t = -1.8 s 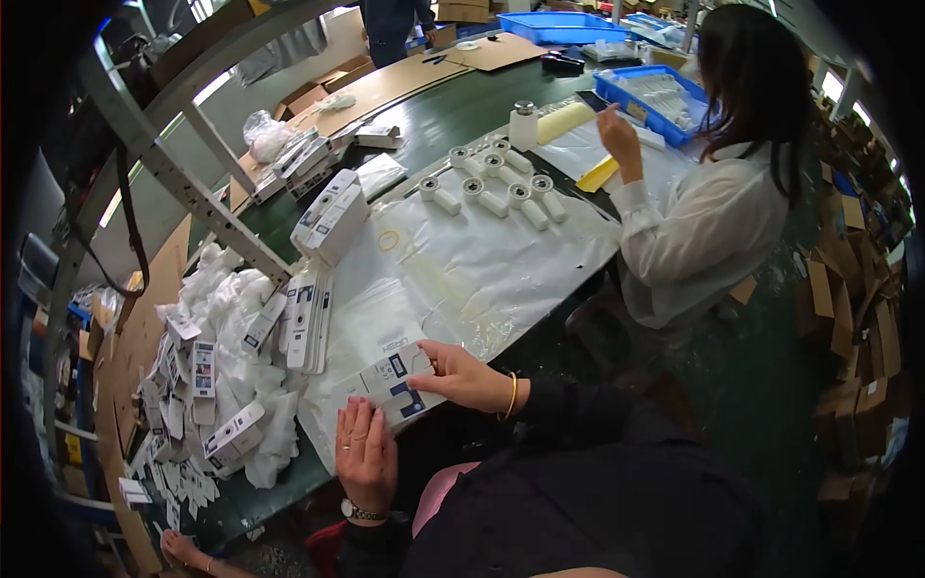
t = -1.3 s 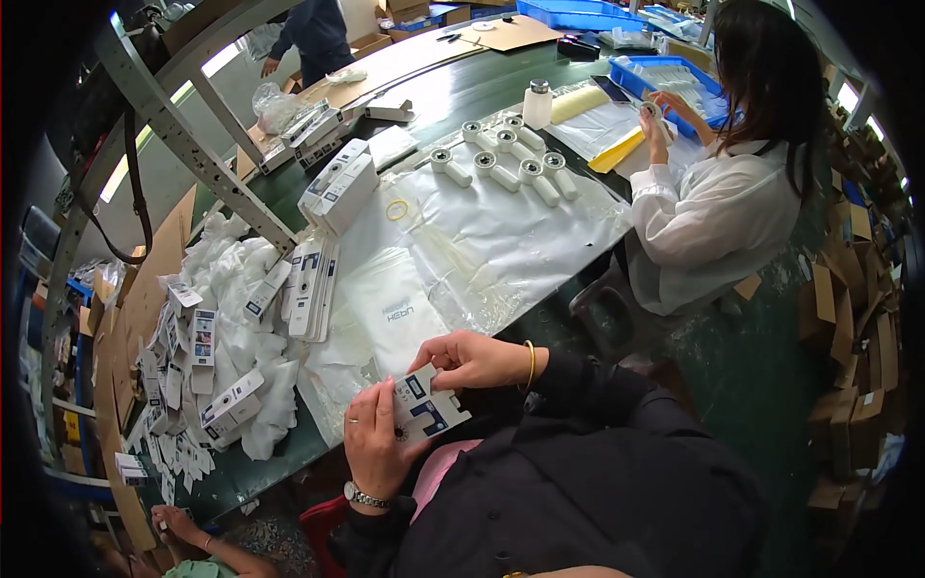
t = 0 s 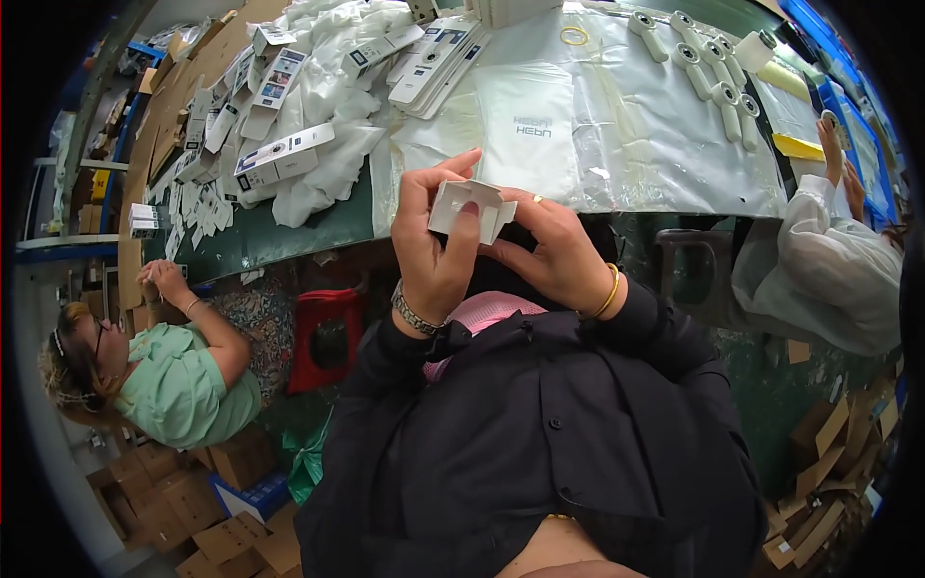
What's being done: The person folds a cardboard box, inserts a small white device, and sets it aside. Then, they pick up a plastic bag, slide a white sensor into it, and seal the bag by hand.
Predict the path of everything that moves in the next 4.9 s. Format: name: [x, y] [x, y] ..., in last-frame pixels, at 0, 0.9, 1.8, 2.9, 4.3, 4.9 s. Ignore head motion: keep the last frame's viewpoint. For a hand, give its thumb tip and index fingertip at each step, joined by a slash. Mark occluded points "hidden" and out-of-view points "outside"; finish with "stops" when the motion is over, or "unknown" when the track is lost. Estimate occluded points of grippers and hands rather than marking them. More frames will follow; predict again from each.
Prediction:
white printed cardboard box: [468, 214] [507, 211] [488, 203] [474, 249] [228, 80] hidden
left hand: [466, 203]/[461, 175] [512, 242]/[493, 185] [509, 222]/[466, 170] [474, 258]/[490, 206] [251, 123]/[259, 114] [436, 88]/[413, 69]
right hand: [484, 249]/[479, 188] [525, 197]/[527, 193] [500, 226]/[502, 195] [506, 251]/[503, 236] [591, 150]/[583, 143] [586, 151]/[582, 153]

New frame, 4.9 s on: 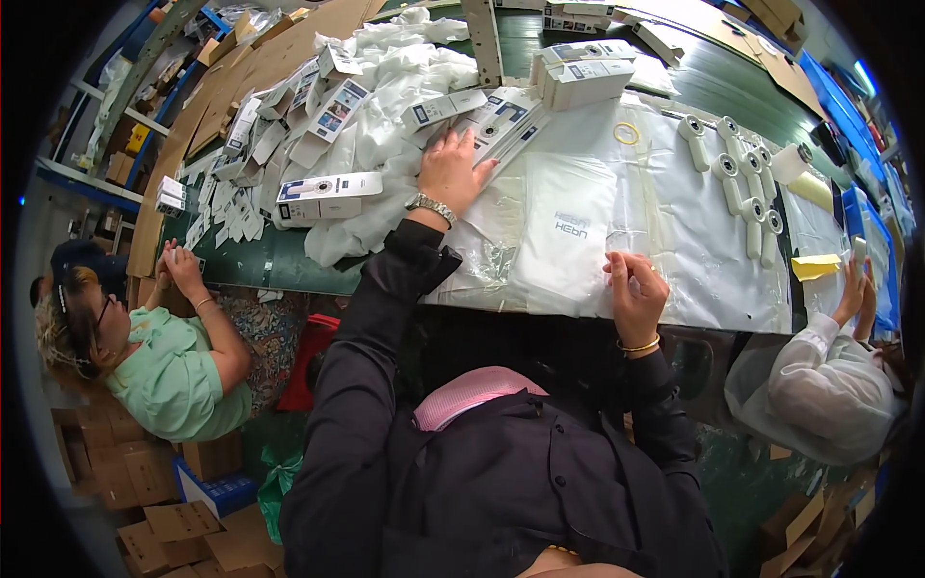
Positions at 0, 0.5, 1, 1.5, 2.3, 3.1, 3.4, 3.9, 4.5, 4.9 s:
white printed cardboard box: [494, 123] [510, 194] [518, 313] [523, 326] [531, 280] [477, 307] [477, 309] [469, 323] [506, 329] [503, 331]
left hand: [488, 158]/[469, 132] [462, 235]/[475, 203] [511, 337]/[495, 271] [522, 359]/[518, 285] [533, 316]/[498, 267] [502, 313]/[468, 280] [483, 311]/[470, 279] [449, 308]/[470, 286] [520, 338]/[511, 297] [524, 346]/[506, 303]
right hand: [616, 255]/[613, 255] [616, 257]/[615, 240] [559, 301]/[553, 263] [567, 315]/[548, 282] [560, 291]/[551, 269] [494, 335]/[502, 289] [489, 339]/[495, 293] [488, 350]/[483, 303] [527, 303]/[526, 293] [516, 319]/[517, 301]

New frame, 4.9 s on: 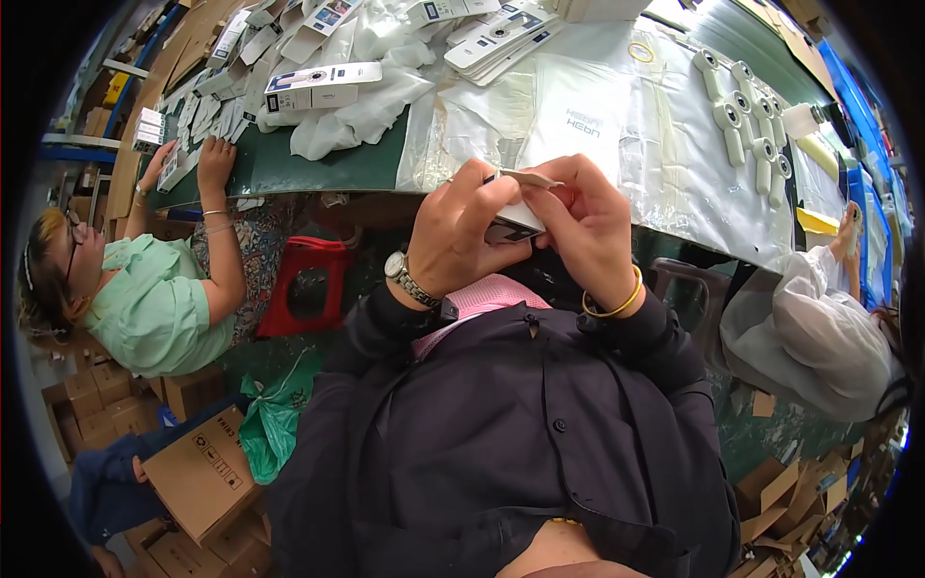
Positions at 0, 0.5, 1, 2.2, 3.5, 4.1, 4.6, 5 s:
white printed cardboard box: [513, 210] [523, 182] [470, 236] [511, 201] hidden hidden hidden hidden
white printed cardboard box: [494, 36] [494, 36] [494, 36] [494, 36] [494, 36] [485, 29] [532, 168] [488, 208]
left hand: [530, 239]/[517, 178] [536, 208]/[499, 150] [478, 236]/[484, 193] [515, 228]/[494, 176] [500, 101]/[497, 84] [459, 64]/[449, 52] [446, 195]/[450, 178] [503, 249]/[489, 156]
right hand: [526, 200]/[528, 181] [543, 197]/[545, 176] [500, 240]/[493, 213] [554, 202]/[554, 159] [637, 154]/[634, 147] [635, 154]/[631, 147] [610, 142]/[594, 123] [540, 191]/[527, 163]

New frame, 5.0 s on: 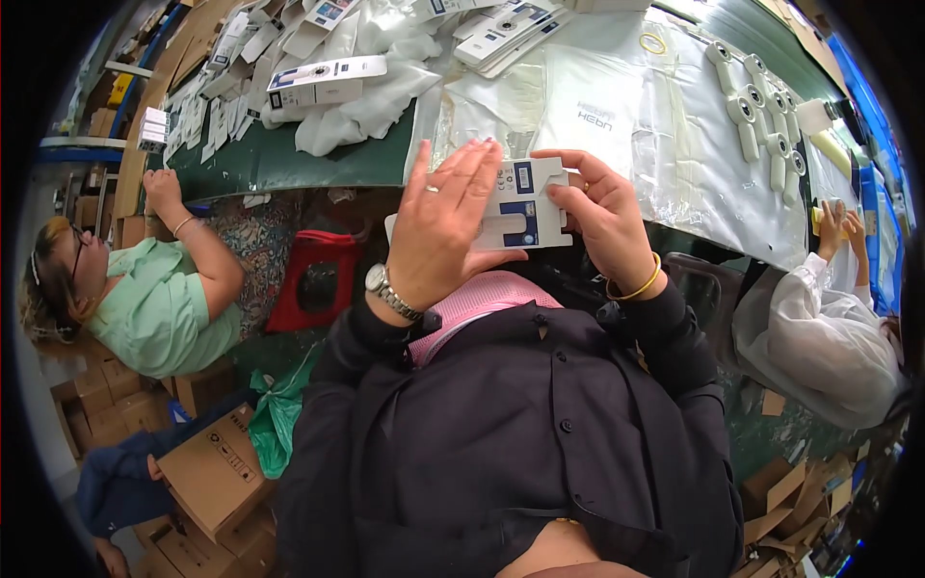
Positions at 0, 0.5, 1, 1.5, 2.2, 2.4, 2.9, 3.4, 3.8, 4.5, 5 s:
white printed cardboard box: [499, 205] [503, 205] [504, 170] [486, 198] [516, 206] [521, 201] [490, 211] [514, 182] [474, 228] [489, 224] [527, 189]
left hand: [513, 247]/[499, 151] [507, 246]/[495, 171] [505, 208]/[490, 138] [469, 180]/[483, 164] [506, 193]/[517, 165] [532, 224]/[523, 166] [528, 236]/[493, 176] [520, 199]/[488, 148] [485, 226]/[484, 182] [497, 227]/[501, 178] [517, 216]/[497, 163]
right hand: [552, 187]/[538, 159] [543, 201]/[532, 159] [507, 217]/[511, 160] [506, 227]/[496, 180] [519, 199]/[511, 178] [540, 188]/[537, 180] [518, 210]/[516, 179] [548, 189]/[548, 161] [506, 231]/[498, 205] [516, 226]/[512, 195] [574, 193]/[571, 151]

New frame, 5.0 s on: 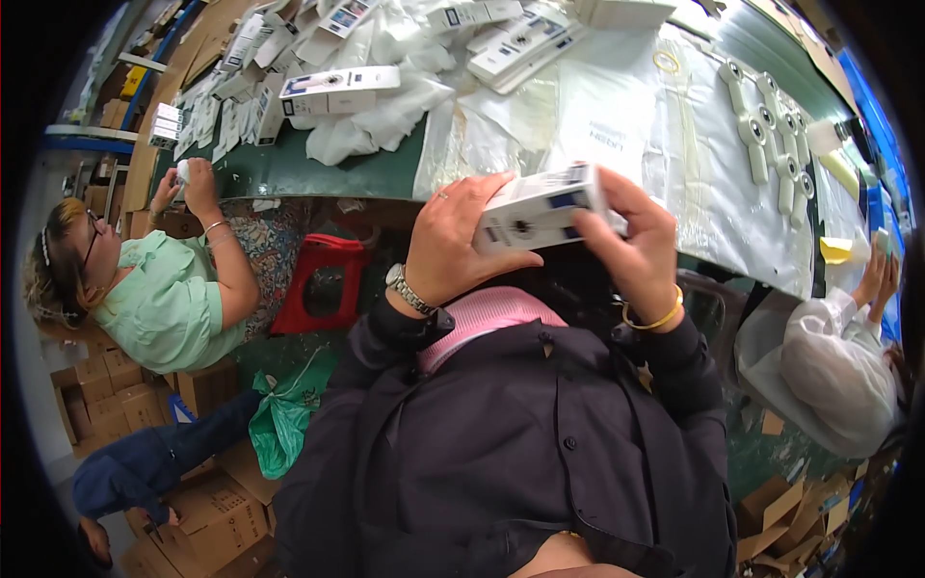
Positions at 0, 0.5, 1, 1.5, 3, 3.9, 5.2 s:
white printed cardboard box: [538, 210] [511, 131] outside hidden hidden hidden hidden
white printed cardboard box: [516, 45] [516, 45] [516, 45] [516, 45] [592, 153] [551, 250] [519, 207]
left hand: [527, 235]/[509, 182] [434, 168]/[445, 165] [297, 52]/[300, 42] [506, 112]/[505, 101] [528, 173]/[543, 149] [548, 285]/[558, 205] [513, 195]/[525, 167]
right hand: [584, 216]/[583, 172] [659, 168]/[652, 145] [672, 174]/[658, 166] [676, 173]/[658, 172] [686, 174]/[670, 149] [595, 230]/[595, 210] [528, 243]/[531, 201]

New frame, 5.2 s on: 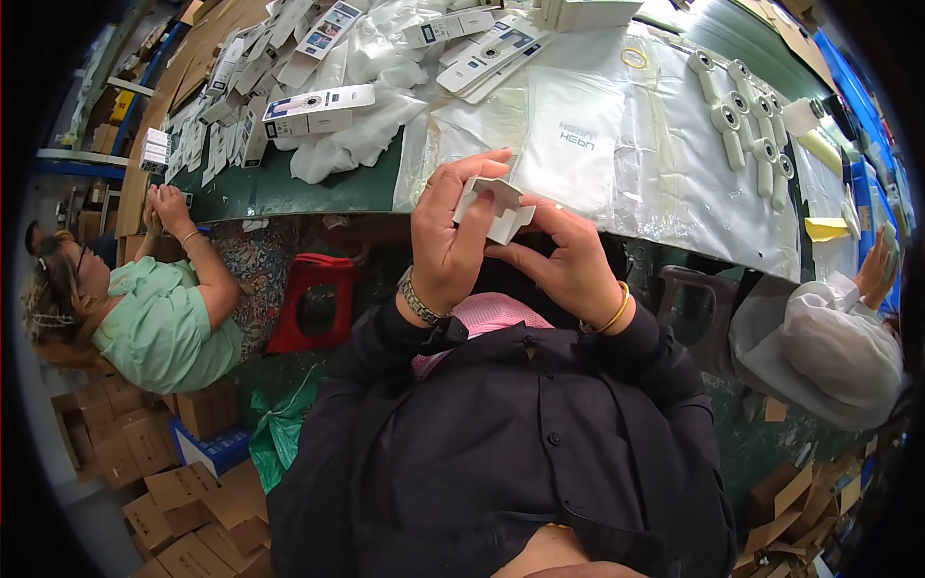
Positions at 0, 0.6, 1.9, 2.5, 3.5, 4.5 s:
white printed cardboard box: [491, 210] [531, 219] [500, 229] [496, 259] [537, 186] [292, 13]
left hand: [486, 198]/[495, 171] [516, 209]/[530, 175] [511, 237]/[495, 180] [499, 262]/[521, 219] [482, 215]/[487, 193] [473, 107]/[476, 101]
right hand: [504, 244]/[504, 203] [529, 212]/[526, 203] [527, 246]/[530, 221] [518, 270]/[516, 247] [607, 185]/[605, 149] [643, 169]/[635, 170]

